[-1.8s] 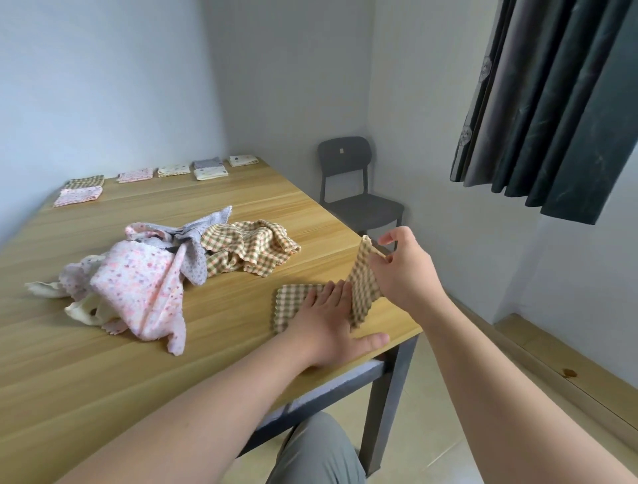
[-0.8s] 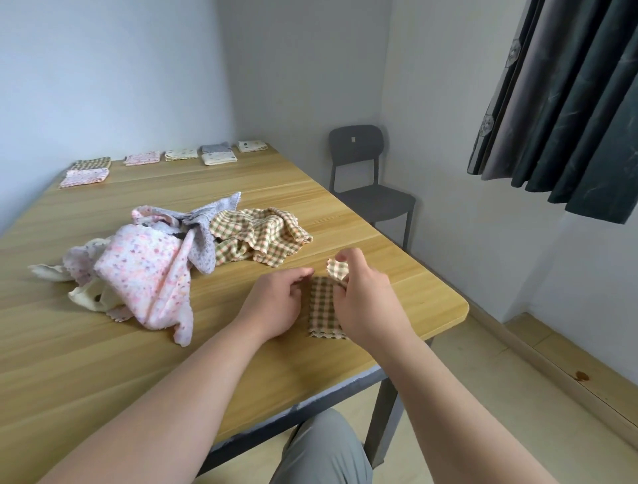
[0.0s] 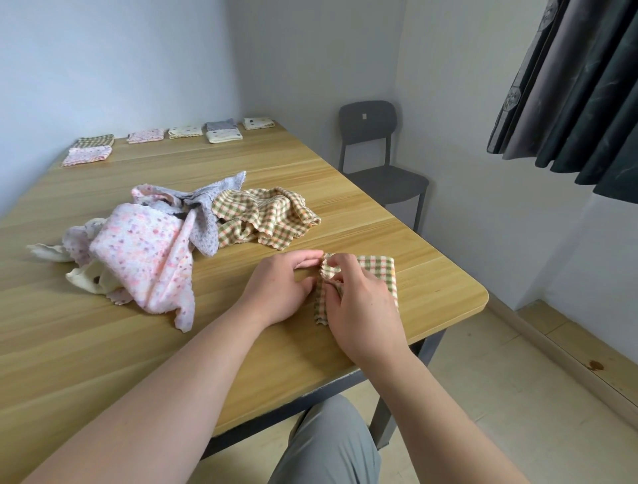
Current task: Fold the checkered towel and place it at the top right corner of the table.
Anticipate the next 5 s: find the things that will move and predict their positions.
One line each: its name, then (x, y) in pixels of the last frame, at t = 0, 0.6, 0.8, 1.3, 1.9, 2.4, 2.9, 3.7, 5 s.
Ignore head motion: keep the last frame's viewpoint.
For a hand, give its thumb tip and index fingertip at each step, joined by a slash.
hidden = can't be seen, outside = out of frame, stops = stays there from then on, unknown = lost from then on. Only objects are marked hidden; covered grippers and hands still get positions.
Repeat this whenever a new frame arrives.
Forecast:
brown checkered towel: (359, 282) (360, 282) (360, 281) (350, 292) (356, 293) (354, 291) (357, 291) (365, 280) (444, 55)
left hand: (311, 279)/(323, 250) (307, 272)/(323, 247) (309, 274)/(323, 248) (337, 270)/(336, 243) (347, 299)/(350, 261) (331, 286)/(339, 257) (339, 293)/(340, 258) (366, 247)/(366, 237) outside
right hand: (331, 282)/(329, 261) (326, 285)/(324, 263) (323, 288)/(321, 268) (373, 251)/(372, 240) (368, 281)/(369, 258) (372, 292)/(372, 267) (393, 278)/(397, 280) (396, 243)/(398, 233) (486, 0)/(477, 9)

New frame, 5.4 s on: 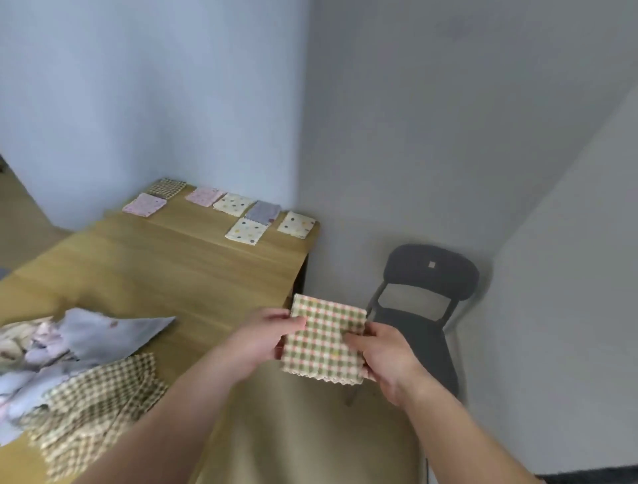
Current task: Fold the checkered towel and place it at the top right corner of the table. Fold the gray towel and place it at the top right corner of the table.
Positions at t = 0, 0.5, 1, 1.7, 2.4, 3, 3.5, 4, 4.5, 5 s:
brown checkered towel: (325, 339) (288, 258) (287, 245) stops
left hand: (306, 323)/(303, 320) (271, 251)/(271, 251) (278, 243)/(276, 243) (252, 249)/(253, 251) (138, 382)/(142, 378) outside outside outside outside outside
right hand: (343, 339)/(339, 333) (301, 247)/(295, 239) (297, 224)/(293, 221) (263, 236)/(261, 238) (190, 347)/(192, 354) (78, 467)/(78, 482) outside outside outside outside

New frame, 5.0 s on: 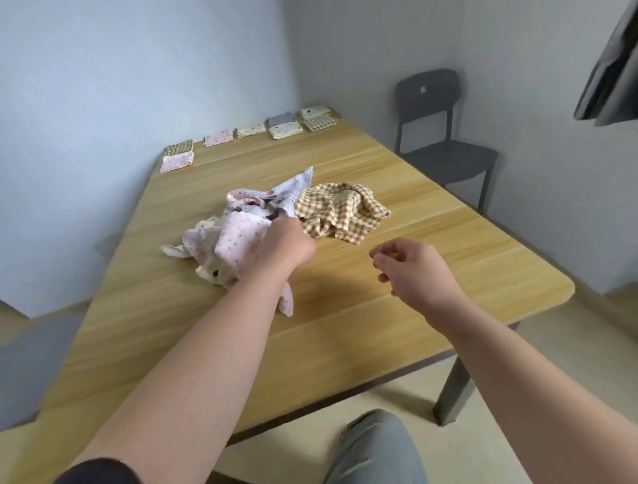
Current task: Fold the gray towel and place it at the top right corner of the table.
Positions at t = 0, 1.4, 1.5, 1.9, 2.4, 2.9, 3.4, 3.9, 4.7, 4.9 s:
gray dotted towel: (280, 214) (343, 228) (352, 231) (373, 258) (381, 206) (373, 225) (363, 191) (365, 289) (377, 303) (372, 294)
left hand: (297, 243)/(299, 229) (303, 176)/(310, 141) (320, 187)/(315, 154) (350, 216)/(353, 214) (308, 183)/(296, 178) (293, 173)/(285, 177) (281, 176)/(289, 184) (304, 295)/(280, 320) (308, 288)/(308, 281) (305, 280)/(307, 275)
right hand: (380, 255)/(370, 258) (335, 138)/(330, 146) (344, 132)/(337, 136) (378, 130)/(369, 134) (479, 135)/(468, 133) (476, 159)/(460, 171) (464, 167)/(448, 176) (462, 290)/(442, 306) (455, 273)/(450, 267) (440, 261)/(436, 260)

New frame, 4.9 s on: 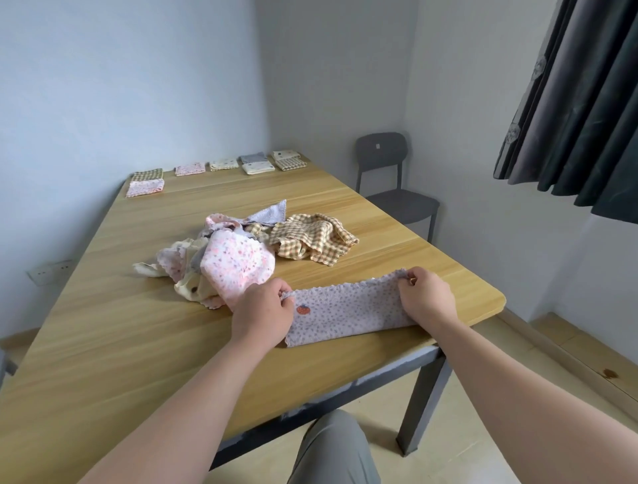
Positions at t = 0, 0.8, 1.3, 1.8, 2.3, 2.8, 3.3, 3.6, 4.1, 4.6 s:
gray dotted towel: (347, 309) (343, 306) (348, 307) (355, 309) (354, 308) (359, 283) (363, 302) (361, 268) (362, 301) (356, 300)
left hand: (288, 292)/(289, 288) (295, 293)/(292, 291) (301, 291)/(298, 286) (304, 298)/(296, 289) (300, 292)/(295, 288) (307, 265)/(302, 262) (305, 277)/(307, 271) (308, 290)/(309, 289) (327, 308)/(319, 315) (350, 293)/(338, 271)
right hand: (407, 277)/(403, 276) (393, 280)/(389, 277) (387, 276)/(388, 281) (399, 276)/(398, 274) (397, 276)/(398, 277) (410, 253)/(412, 253) (432, 272)/(433, 269) (419, 263)/(420, 273) (415, 283)/(414, 282) (363, 286)/(364, 269)

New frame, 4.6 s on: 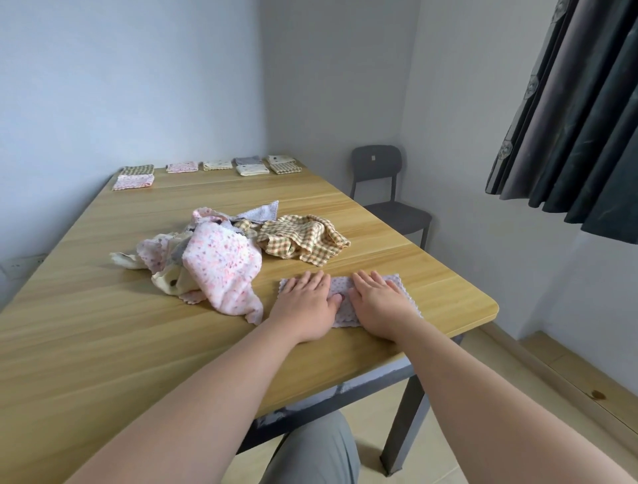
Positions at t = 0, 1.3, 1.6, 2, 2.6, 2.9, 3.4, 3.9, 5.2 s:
gray dotted towel: (344, 300) (355, 293) (346, 294) (360, 295) (336, 309) (317, 311) (313, 305) (314, 309) (332, 302)
left hand: (338, 291)/(327, 269) (389, 322)/(348, 272) (404, 330)/(362, 276) (373, 307)/(345, 259) (283, 297)/(295, 270) (281, 300)/(294, 270) (283, 295)/(293, 274) (293, 275)/(300, 260) (324, 270)/(321, 270)
right hand: (352, 286)/(354, 269) (391, 252)/(395, 252) (363, 239)/(371, 232) (401, 253)/(383, 245) (356, 274)/(342, 249) (335, 298)/(319, 270) (311, 305)/(298, 298) (334, 276)/(329, 260) (349, 272)/(355, 272)

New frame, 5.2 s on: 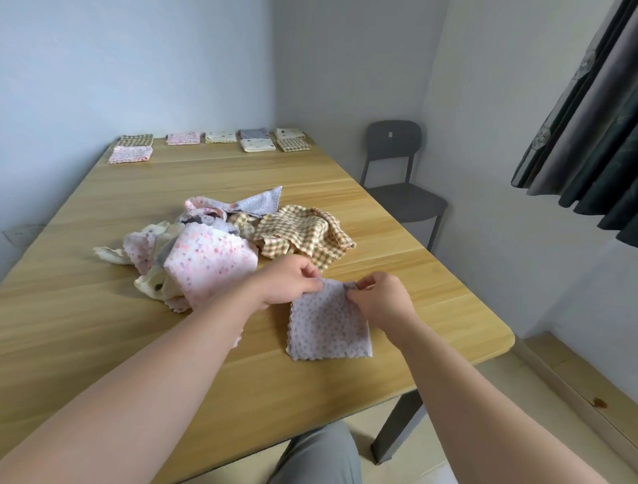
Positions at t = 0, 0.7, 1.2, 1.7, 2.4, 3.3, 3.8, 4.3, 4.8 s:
gray dotted towel: (329, 320) (509, 92) outside (518, 73) (332, 108) (225, 150) (220, 141) stops
left hand: (323, 285)/(319, 284) (514, 7)/(517, 6) outside (538, 21)/(527, 39) (342, 74)/(331, 84) (210, 129)/(212, 128) (221, 131)/(223, 125) (276, 139)/(276, 129) (351, 146)/(354, 137)
right hand: (350, 288)/(357, 288) outside outside (541, 5)/(532, 19) (347, 65)/(343, 57) (239, 125)/(233, 130) (239, 126)/(232, 129) (280, 133)/(280, 132) (348, 130)/(351, 131)

